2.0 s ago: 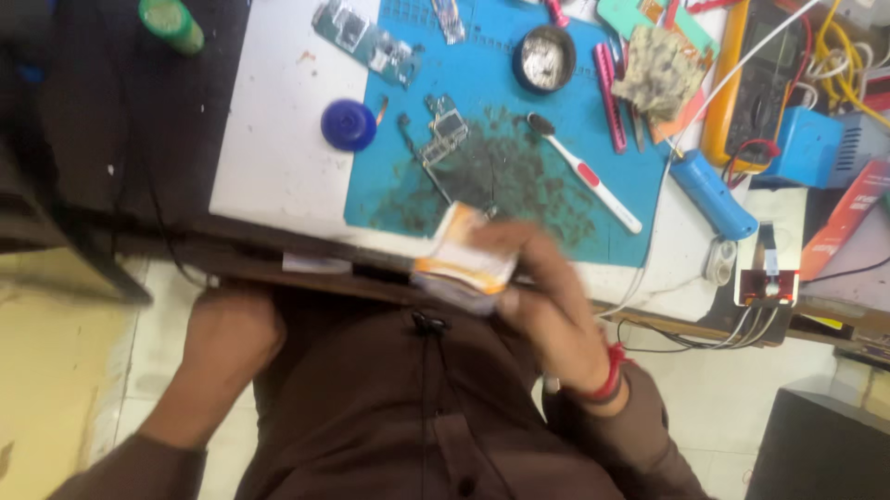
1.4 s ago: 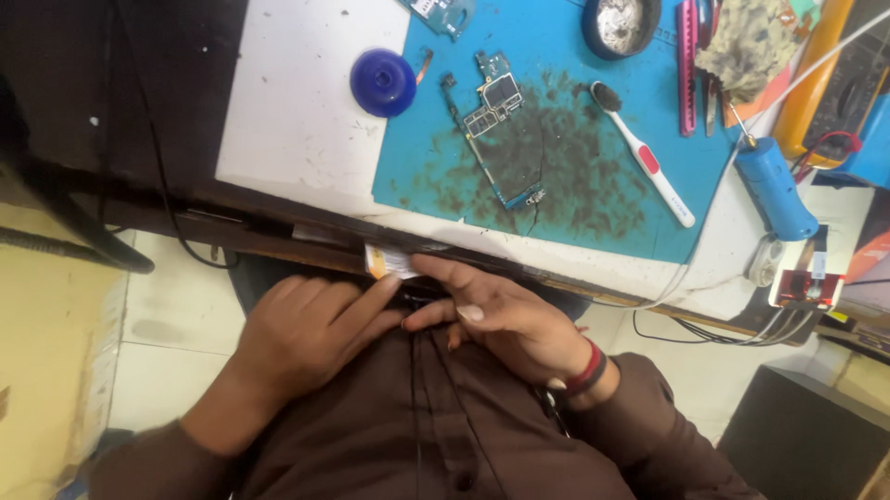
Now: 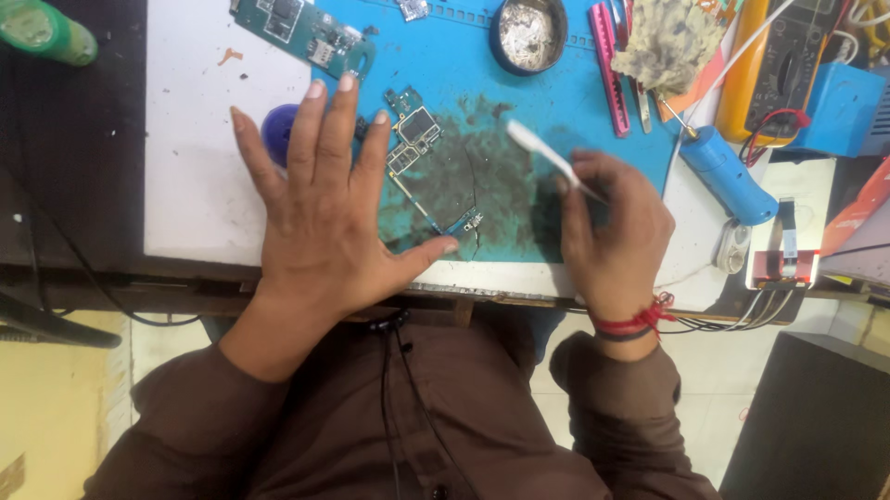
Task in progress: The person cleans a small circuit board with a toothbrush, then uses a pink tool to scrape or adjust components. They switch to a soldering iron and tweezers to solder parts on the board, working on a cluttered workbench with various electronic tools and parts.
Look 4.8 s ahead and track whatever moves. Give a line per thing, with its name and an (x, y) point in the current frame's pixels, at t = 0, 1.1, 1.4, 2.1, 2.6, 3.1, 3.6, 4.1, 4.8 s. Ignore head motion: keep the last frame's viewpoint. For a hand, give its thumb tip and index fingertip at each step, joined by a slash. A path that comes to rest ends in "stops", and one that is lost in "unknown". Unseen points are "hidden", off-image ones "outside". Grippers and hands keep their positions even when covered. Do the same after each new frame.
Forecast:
white and red toothbrush: (570, 172) (503, 235) (580, 189) (684, 187) (831, 113) stops
small L-shaped circuit board: (406, 154) (415, 158) (426, 151) (467, 142) (486, 145) (494, 155) (485, 220) (478, 165) (495, 123)
pink utility knife: (609, 71) (609, 71) (609, 71) (632, 64) (708, 51) (561, 221) (483, 279) (472, 243) (493, 214)
left hand: (449, 245)/(378, 129) (451, 258)/(394, 129) (464, 267)/(397, 133) (423, 226)/(459, 170) (419, 206)/(415, 132) (404, 218)/(386, 163) (416, 293)/(409, 279) (406, 243)/(394, 231) (412, 215)/(401, 208)
right hand: (565, 177)/(581, 167) (487, 252)/(452, 224) (566, 188)/(570, 163) (629, 109)/(643, 102) (663, 82)/(671, 71) (536, 223)/(532, 196) (461, 290)/(462, 279) (441, 242)/(433, 224) (453, 211)/(453, 197)

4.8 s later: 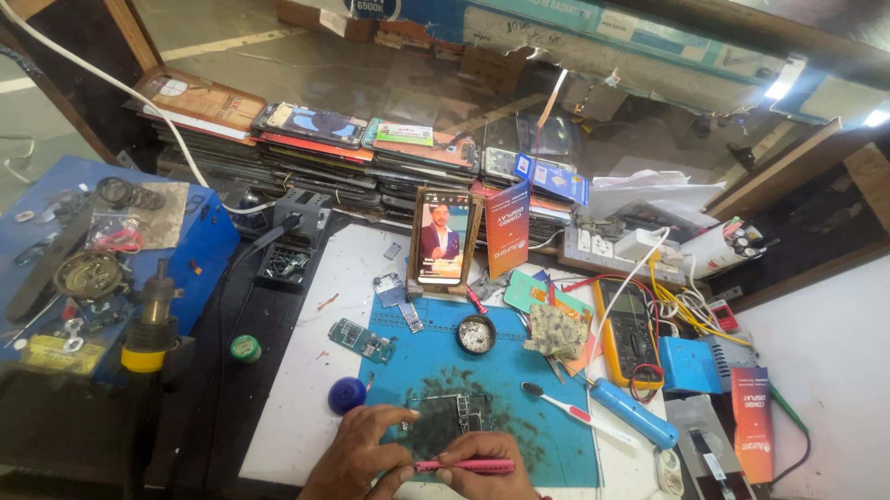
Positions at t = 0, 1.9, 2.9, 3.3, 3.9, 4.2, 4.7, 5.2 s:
small L-shaped circuit board: (462, 406) (465, 378) (465, 378) (474, 376) (459, 377) (459, 378) stops
pink utility knife: (466, 465) (489, 438) (483, 414) (538, 414) (642, 416) (635, 420) (646, 423) (658, 427)
right hand: (447, 478)/(446, 465) (469, 437)/(473, 432) (463, 407)/(462, 407) (568, 368)/(554, 390) (588, 358)/(582, 383) (610, 362)/(607, 389) (752, 402)/(752, 443) (625, 387)/(610, 411)

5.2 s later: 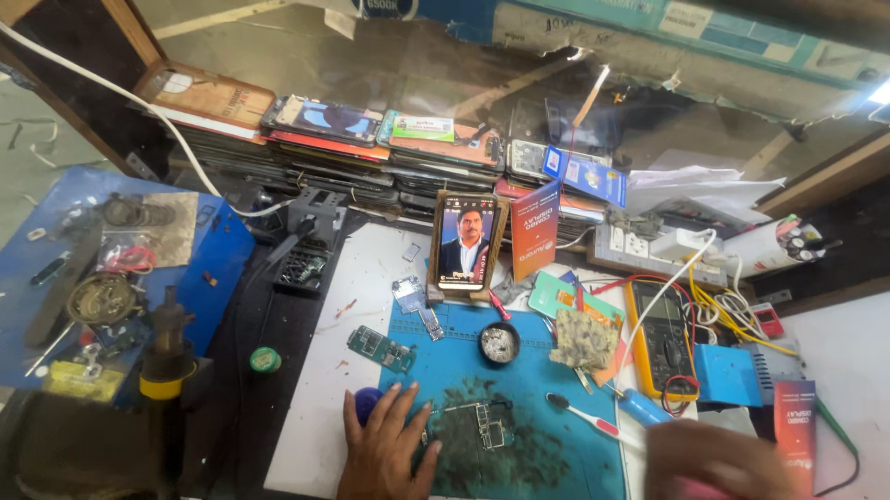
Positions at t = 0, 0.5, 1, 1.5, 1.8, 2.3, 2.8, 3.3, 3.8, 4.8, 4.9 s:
small L-shaped circuit board: (481, 414) (478, 433) (476, 429) (471, 436) stops
pink utility knife: (698, 489) (496, 475) (480, 488) (468, 498) (466, 498) outside stops
left hand: (437, 448)/(424, 409) (435, 458)/(426, 420) (427, 472)/(420, 442) (422, 482)/(418, 455) stops
right hand: (658, 433)/(641, 459) (473, 464)/(472, 448) (455, 475)/(457, 465) (443, 489)/(445, 477) (442, 490)/(445, 477) (443, 491)/(447, 480) stops

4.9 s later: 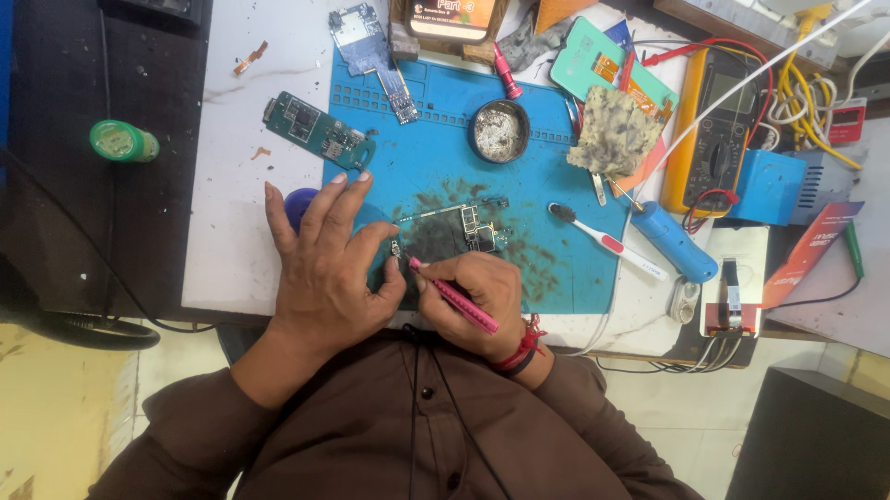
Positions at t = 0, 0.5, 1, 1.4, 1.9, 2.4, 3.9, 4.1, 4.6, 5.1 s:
small L-shaped circuit board: (467, 218) (466, 216) (466, 216) (466, 216) (462, 219) (488, 210) (489, 192) (484, 185) stops
pink utility knife: (455, 294) (456, 294) (455, 291) (456, 294) (483, 287) (548, 321) (491, 289) (481, 288) (476, 290) (474, 290)
left hand: (393, 262)/(388, 232) (393, 259)/(386, 232) (392, 259)/(385, 230) (393, 261)/(385, 231) (393, 265)/(395, 229) (414, 262)/(416, 242) stops
right hand: (424, 279)/(429, 272) (425, 278)/(430, 273) (426, 275)/(431, 269) (425, 279)/(431, 273) (454, 266)/(462, 257) (535, 300)/(542, 290) (468, 275)/(474, 262) (459, 273)/(466, 263) stops

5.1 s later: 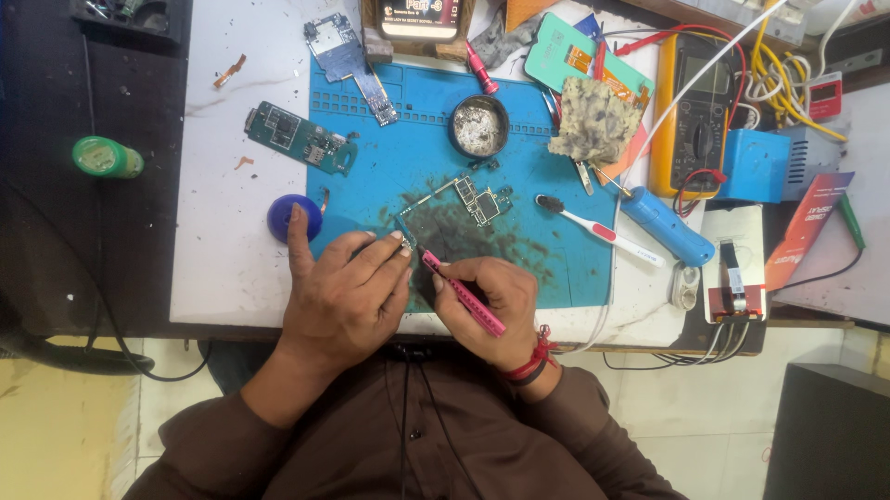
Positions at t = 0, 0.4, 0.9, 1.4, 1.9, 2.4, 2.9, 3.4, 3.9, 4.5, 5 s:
pink utility knife: (463, 293) (460, 291) (463, 289) (459, 290) (456, 290) (455, 289) (457, 287) (456, 282) (454, 284) stops
right hand: (441, 278)/(448, 272) (438, 278)/(446, 271) (439, 277)/(447, 270) (437, 277)/(445, 267) (435, 279)/(442, 269) (434, 278)/(440, 269) (433, 278)/(437, 265) stops

